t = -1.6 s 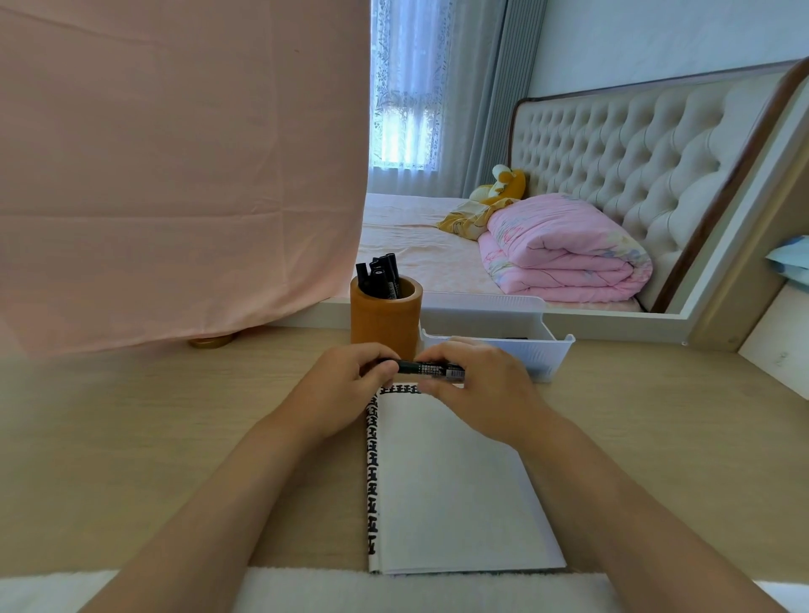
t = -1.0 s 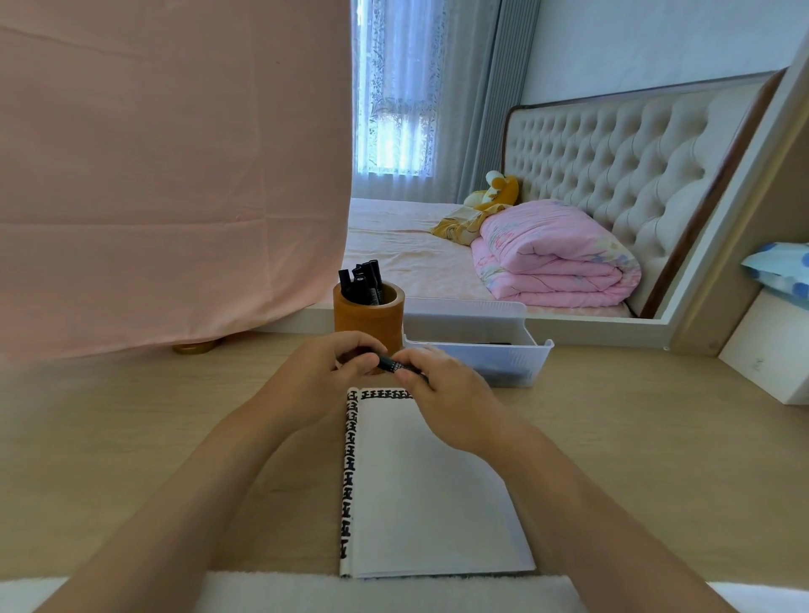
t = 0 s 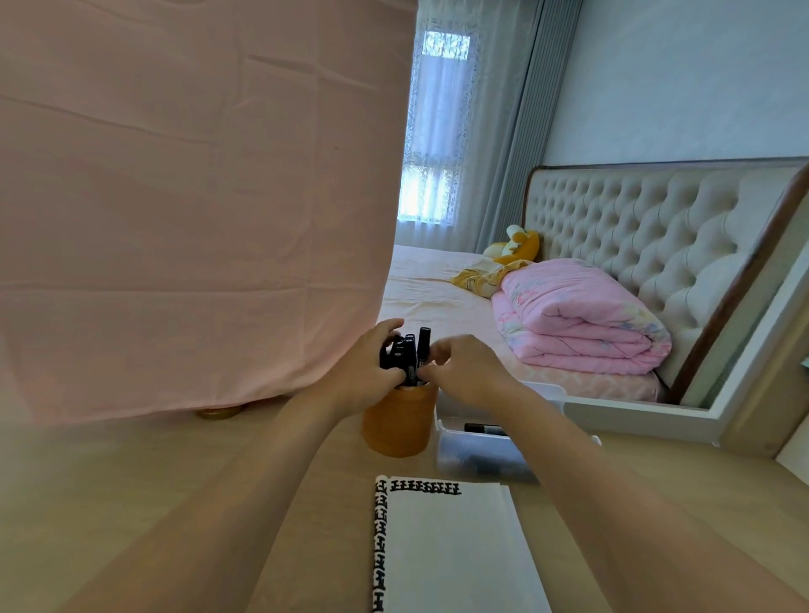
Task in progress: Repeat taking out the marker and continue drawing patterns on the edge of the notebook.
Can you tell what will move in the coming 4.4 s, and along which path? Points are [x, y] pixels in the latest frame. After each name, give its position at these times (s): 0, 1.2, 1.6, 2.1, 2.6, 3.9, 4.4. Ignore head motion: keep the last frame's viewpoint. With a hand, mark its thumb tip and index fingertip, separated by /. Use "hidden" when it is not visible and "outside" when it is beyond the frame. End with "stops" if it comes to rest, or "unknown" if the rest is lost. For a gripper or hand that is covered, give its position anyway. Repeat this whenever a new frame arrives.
black marker: [490, 430] [490, 429] [489, 386] [487, 463] [473, 471] [450, 490] [452, 494]
black marker cap: [474, 428] [473, 428] [468, 381] [517, 474] [492, 431] [431, 473] [433, 477]
left hand: [399, 371]/[403, 320] [429, 366]/[424, 331] [443, 360]/[440, 316] [445, 448]/[468, 430] [450, 506]/[451, 490] [438, 473]/[433, 476] [435, 472]/[436, 479]
right hand: [415, 365]/[419, 362] [496, 423]/[483, 425] [491, 382]/[476, 377] [504, 474]/[478, 443] [472, 450]/[460, 444] [449, 478]/[439, 481] [448, 482]/[434, 477]

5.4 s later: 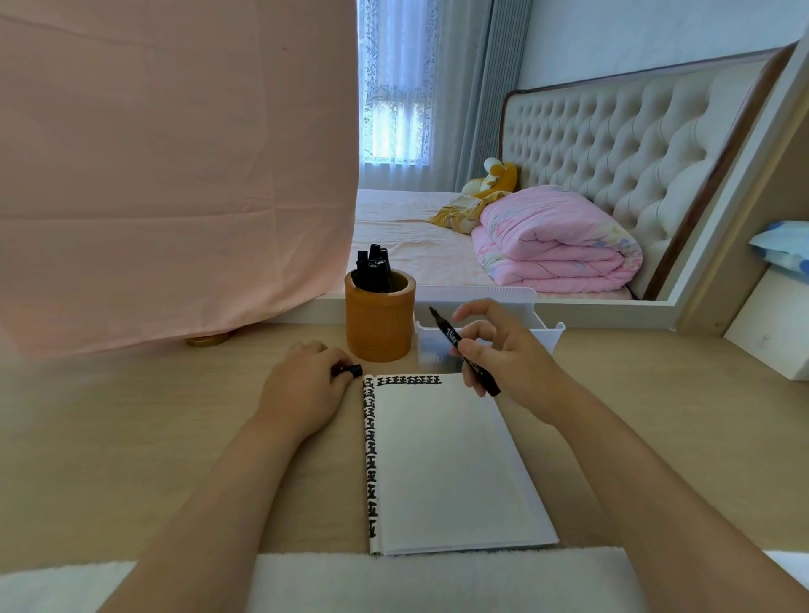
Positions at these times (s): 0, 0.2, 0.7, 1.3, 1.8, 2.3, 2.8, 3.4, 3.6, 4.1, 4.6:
black marker: [464, 351] [470, 342] [491, 353] [488, 367] [486, 370] [490, 370] [490, 372] [483, 354] [473, 350] [450, 377] [444, 351]
black marker cap: [348, 370] [346, 371] [344, 373] [341, 376] [341, 376] [341, 376] [341, 376] [341, 376] [342, 374] [345, 369] [383, 350]
left hand: [352, 367]/[353, 357] [368, 355]/[363, 339] [427, 398]/[420, 358] [435, 391]/[432, 362] [437, 392]/[432, 363] [436, 391]/[431, 362] [436, 392]/[431, 362] [429, 376]/[427, 356] [380, 343]/[395, 331] [346, 370]/[352, 362] [383, 353]/[397, 340]
right hand: [463, 342]/[449, 325] [480, 339]/[449, 329] [469, 352]/[459, 350] [458, 370]/[467, 377] [456, 373]/[467, 377] [457, 374]/[468, 380] [452, 378]/[463, 381] [450, 355]/[453, 357] [451, 359]/[435, 343] [442, 362]/[436, 367] [438, 351]/[425, 339]

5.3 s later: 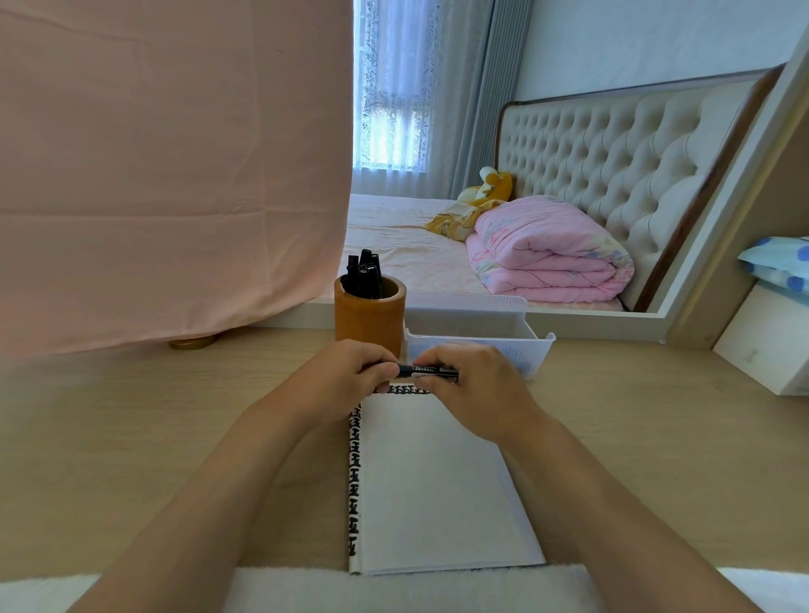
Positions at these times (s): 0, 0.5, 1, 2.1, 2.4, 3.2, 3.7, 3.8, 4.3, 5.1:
black marker: [422, 370] [412, 381] [435, 310] [384, 281] hidden hidden hidden hidden hidden hidden
black marker cap: [387, 369] [385, 379] [438, 274] [384, 272] hidden hidden hidden hidden hidden hidden
black marker: hidden hidden hidden hidden hidden [434, 328] [417, 360] [421, 350] [437, 340] [411, 369]
black marker cap: hidden hidden hidden hidden hidden [433, 320] [444, 350] [453, 328] [427, 318] [391, 359]
left hand: [395, 361]/[394, 387] [404, 375]/[413, 382] [394, 407]/[390, 370] [395, 407]/[391, 369] [395, 408]/[391, 371] [386, 372]/[385, 348] [384, 363]/[394, 350] [385, 361]/[393, 349] [397, 349]/[399, 350] [393, 367]/[405, 369]
right hand: [413, 374]/[408, 366] [412, 379]/[405, 374] [429, 295]/[429, 290] [413, 287]/[412, 283] [442, 338]/[436, 339] [445, 326]/[431, 326] [425, 369]/[418, 345] [429, 354]/[426, 328] [432, 337]/[417, 343] [410, 364]/[407, 369]

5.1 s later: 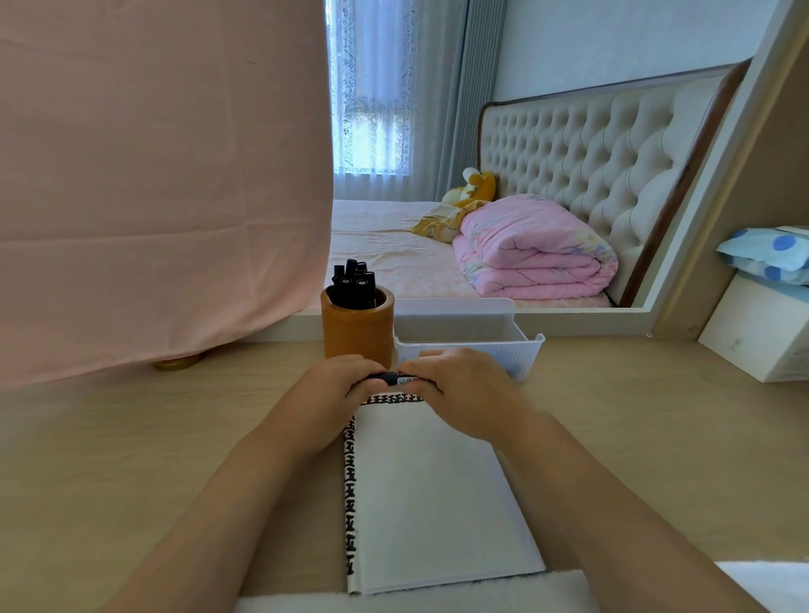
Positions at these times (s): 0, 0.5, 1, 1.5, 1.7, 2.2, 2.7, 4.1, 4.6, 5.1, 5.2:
black marker: [402, 379] [427, 375] [424, 371] [474, 368] [485, 374] [477, 380] [478, 382] [481, 364] [427, 390] [408, 373] [415, 368]
black marker cap: [378, 378] [323, 376] [321, 396] [321, 396] [321, 396] [321, 396] [321, 396] hidden [341, 391] [342, 369] [348, 370]
left hand: [384, 378]/[396, 379] [327, 376]/[341, 369] [337, 377]/[345, 363] [415, 413]/[407, 375] [415, 413]/[412, 375] [416, 413]/[412, 379] [417, 414]/[413, 380] [410, 406]/[409, 374] [337, 383]/[338, 375] [348, 375]/[354, 357] [352, 376]/[357, 358]
right hand: [401, 374]/[399, 379] [420, 377]/[409, 379] [430, 357]/[401, 366] [456, 371]/[440, 372] [449, 380]/[458, 387] [441, 385]/[453, 391] [442, 388]/[455, 393] [441, 367]/[451, 375] [424, 377]/[388, 370] [404, 380]/[396, 364] [408, 371]/[397, 361]

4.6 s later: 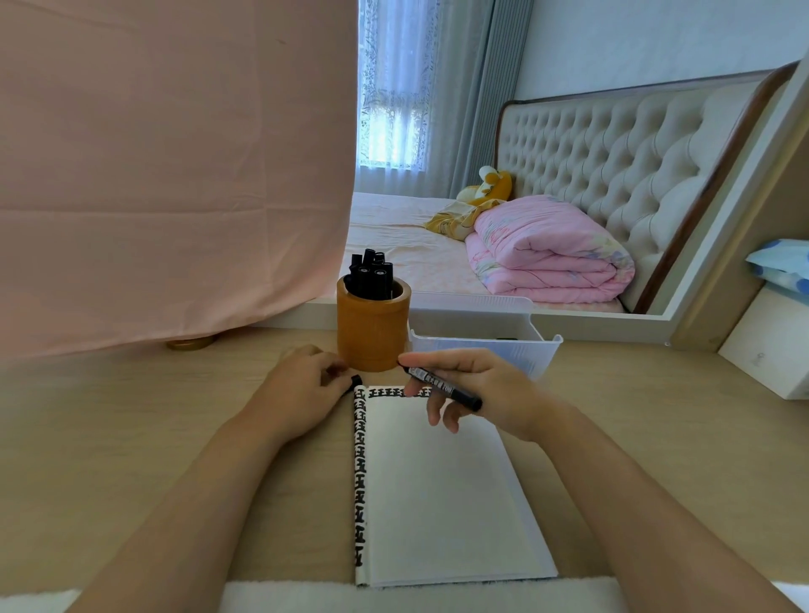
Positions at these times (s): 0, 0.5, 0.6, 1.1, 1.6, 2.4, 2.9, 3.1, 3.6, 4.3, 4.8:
black marker: [441, 386] [423, 367] [430, 363] [411, 372] [411, 373] [438, 250] [397, 273] [398, 280] stops
black marker cap: [355, 380] [359, 359] [364, 359] [382, 371] [379, 368] [456, 216] [398, 262] [399, 273] stops
black marker: hidden [470, 331] [470, 331] [470, 331] [470, 331] [470, 331] [470, 331] [470, 331] [465, 328] [452, 308] [467, 339]
black marker cap: hidden [445, 333] [445, 333] [445, 333] [445, 333] [445, 333] [445, 333] [445, 333] [445, 333] [434, 313] [493, 349]
left hand: [350, 372]/[350, 365] [361, 365]/[369, 348] [366, 366]/[372, 348] [389, 370]/[399, 368] [394, 366]/[406, 375] [360, 275]/[363, 228] [348, 268]/[372, 233] [380, 252]/[387, 223] [405, 262]/[402, 256] [415, 259]/[409, 234] [438, 344]/[449, 323]
right hand: [440, 372]/[403, 362] [418, 374]/[411, 357] [423, 364]/[412, 354] [417, 368]/[402, 364] [410, 372]/[404, 377] [435, 240]/[435, 232] [388, 280]/[391, 282] [405, 279]/[391, 278] [490, 325]/[462, 327] [461, 310]/[454, 311] [472, 358]/[453, 335]

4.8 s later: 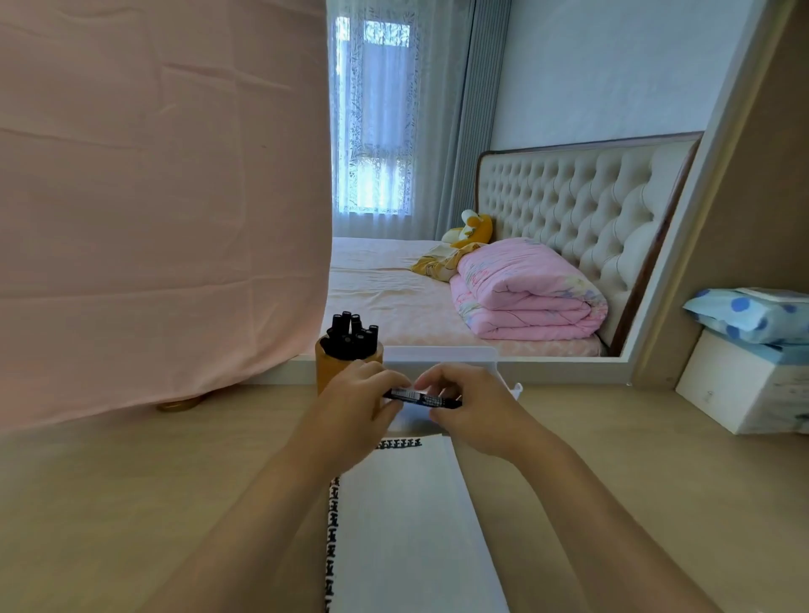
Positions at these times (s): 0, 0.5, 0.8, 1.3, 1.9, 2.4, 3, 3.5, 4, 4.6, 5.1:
black marker: [422, 398] [420, 414] [414, 425] [406, 431] [430, 416] [435, 431] [463, 419] [461, 433] stops
black marker cap: [451, 403] [436, 375] [400, 417] [386, 427] [322, 419] [338, 435] hidden hidden hidden hidden hidden
left hand: [402, 400]/[412, 381] [409, 432]/[408, 431] [389, 408]/[399, 384] [392, 427]/[400, 429] [323, 417]/[336, 406] [330, 414]/[339, 406] [404, 456]/[399, 419] stops
right hand: [434, 412]/[415, 392] [420, 393]/[411, 394] [414, 420]/[403, 429] [409, 425]/[403, 429] [437, 413]/[421, 422] [448, 421]/[414, 416] [448, 422]/[438, 415] [435, 434]/[444, 440] [436, 435]/[447, 441] [434, 434]/[446, 440] [435, 441]/[446, 444]

